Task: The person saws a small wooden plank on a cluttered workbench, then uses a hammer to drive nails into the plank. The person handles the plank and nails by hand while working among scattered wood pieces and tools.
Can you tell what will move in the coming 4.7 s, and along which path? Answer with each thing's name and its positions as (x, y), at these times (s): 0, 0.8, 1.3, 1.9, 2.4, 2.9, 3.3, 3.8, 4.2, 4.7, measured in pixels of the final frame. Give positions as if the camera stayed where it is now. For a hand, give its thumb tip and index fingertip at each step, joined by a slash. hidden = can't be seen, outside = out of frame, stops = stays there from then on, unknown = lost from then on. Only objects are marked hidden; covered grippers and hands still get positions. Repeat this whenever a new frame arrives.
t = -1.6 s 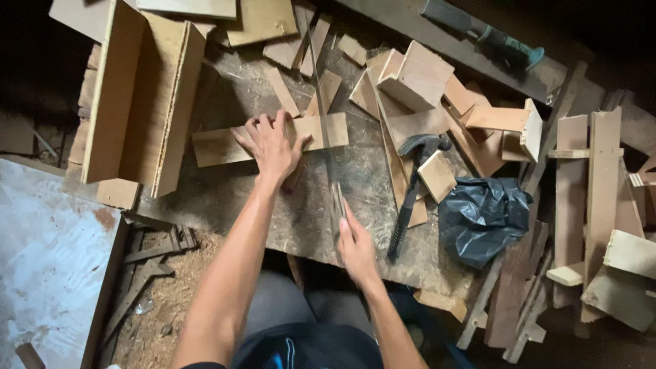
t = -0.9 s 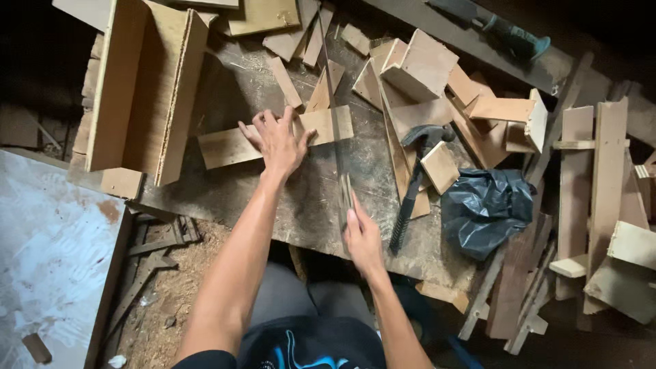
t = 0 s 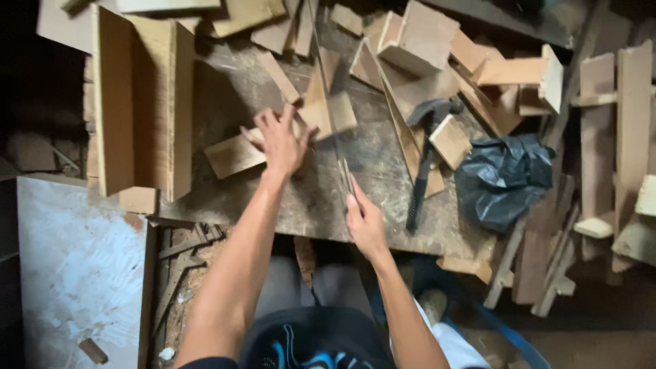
hand saw: (336, 138) (344, 162) (338, 131) (338, 129) (332, 141) (330, 132) (336, 129) (333, 142) (338, 153) (340, 148)
left hand: (313, 126)/(295, 104) (311, 123)/(292, 100) (312, 127)/(291, 103) (321, 132)/(298, 112) (318, 128)/(295, 110) (320, 131)/(298, 111) (319, 131)/(297, 112) (321, 136)/(298, 112) stops
right hand: (350, 210)/(352, 188) (361, 213)/(361, 191) (356, 204)/(356, 181) (345, 182)/(350, 157) (346, 199)/(347, 175) (347, 192)/(349, 168) (351, 194)/(352, 170) (348, 196)/(350, 171) (351, 203)/(350, 180) (355, 205)/(355, 182)

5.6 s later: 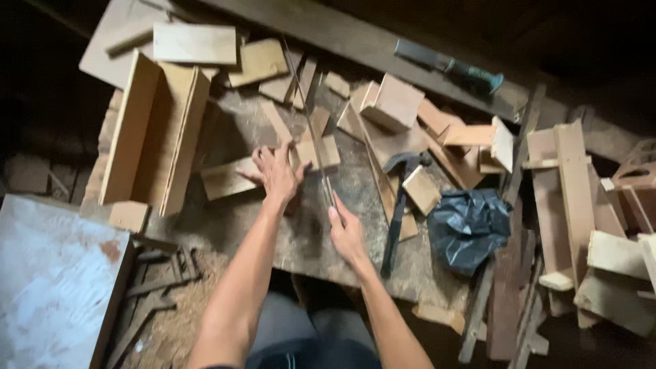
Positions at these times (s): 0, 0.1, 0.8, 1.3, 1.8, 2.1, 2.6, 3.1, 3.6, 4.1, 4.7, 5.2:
hand saw: (321, 164) (323, 180) (323, 179) (323, 176) (326, 174) (326, 172) (324, 179) (319, 163) (320, 167) (320, 164) (321, 182) (317, 164)

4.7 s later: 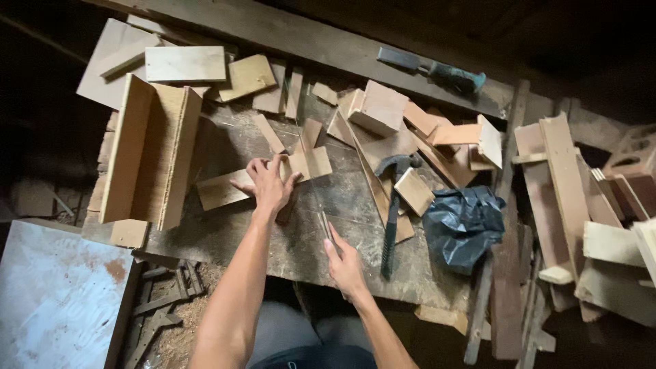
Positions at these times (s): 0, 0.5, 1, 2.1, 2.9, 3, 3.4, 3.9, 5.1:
hand saw: (316, 193) (311, 175) (315, 194) (316, 189) (312, 186) (314, 192) (309, 193) (308, 195) (305, 206)
flat light wooden plank: (264, 178) (265, 181) (266, 185) (263, 181) (264, 177) (264, 179) (262, 182) (256, 179) (247, 187)
left hand: (299, 174)/(285, 159) (301, 177)/(285, 159) (299, 183)/(286, 167) (294, 178)/(280, 163) (296, 176)/(282, 159) (297, 176)/(283, 160) (296, 181)/(282, 164) (292, 178)/(277, 159) (287, 179)/(270, 161)
right hand: (325, 232)/(327, 213) (323, 236)/(325, 218) (325, 230)/(328, 212) (330, 230)/(329, 213) (324, 235)/(325, 219) (323, 242)/(323, 225) (320, 239)/(321, 221) (320, 240)/(321, 221) (313, 249)/(315, 230)

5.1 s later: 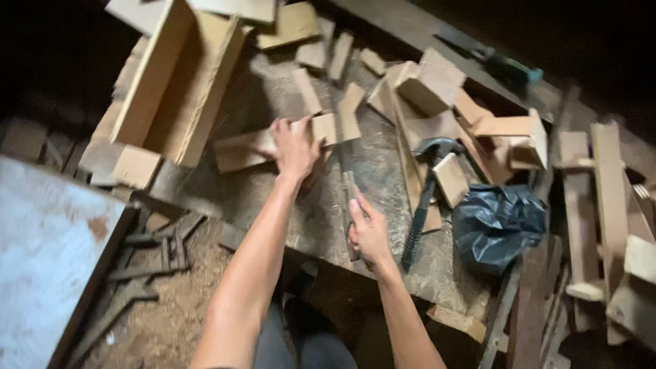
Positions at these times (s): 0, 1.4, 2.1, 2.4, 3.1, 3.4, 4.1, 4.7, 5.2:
hand saw: (345, 164) (345, 165) (347, 164) (346, 168) (339, 172) (341, 172) (345, 165) (340, 182) (343, 181)
flat light wooden plank: (279, 142) (287, 152) (291, 156) (289, 154) (281, 144) (280, 146) (288, 159) (283, 171) (286, 171)
narrow wooden support strip: (331, 136) (331, 136) (331, 136) (331, 136) (331, 136) (326, 133) (330, 160) stops
left hand: (324, 139)/(310, 115) (328, 151)/(305, 131) (330, 154)/(311, 133) (325, 154)/(304, 137) (323, 162)/(294, 128) (321, 182)/(300, 172) (306, 166)/(320, 143) (326, 172)/(309, 151) (327, 172)/(309, 152)
right hand: (350, 210)/(350, 193) (349, 207)/(350, 189) (349, 208)/(349, 191) (350, 208)/(350, 191) (346, 223)/(345, 205) (348, 223)/(349, 203) (350, 219)/(348, 199) (346, 230)/(345, 212) (348, 232)/(350, 213)

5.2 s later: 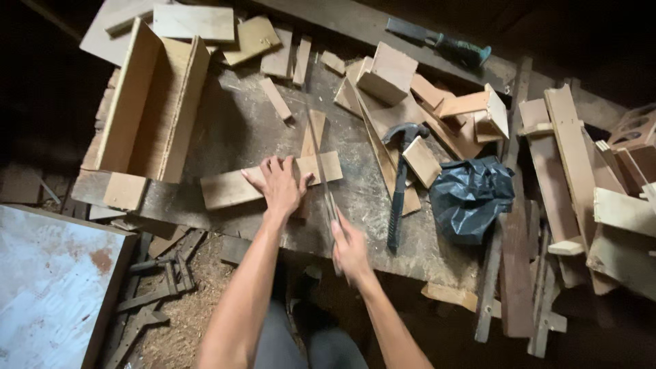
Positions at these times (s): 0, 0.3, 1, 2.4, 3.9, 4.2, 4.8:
hand saw: (324, 179) (323, 173) (328, 185) (324, 169) (327, 194) (325, 182) (321, 175)
right hand: (334, 226)/(335, 209) (333, 224)/(333, 208) (339, 230)/(331, 225) (336, 227)/(335, 217) (339, 234)/(341, 220) (339, 230)/(337, 216) (337, 235)/(339, 229)

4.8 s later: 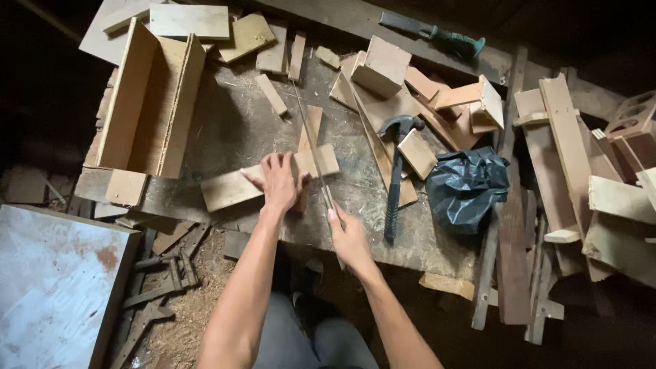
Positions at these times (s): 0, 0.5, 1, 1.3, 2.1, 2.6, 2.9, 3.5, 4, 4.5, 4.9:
hand saw: (319, 172) (325, 195) (323, 189) (329, 196) (324, 188) (324, 187) (320, 184) (326, 199) (326, 194) stops

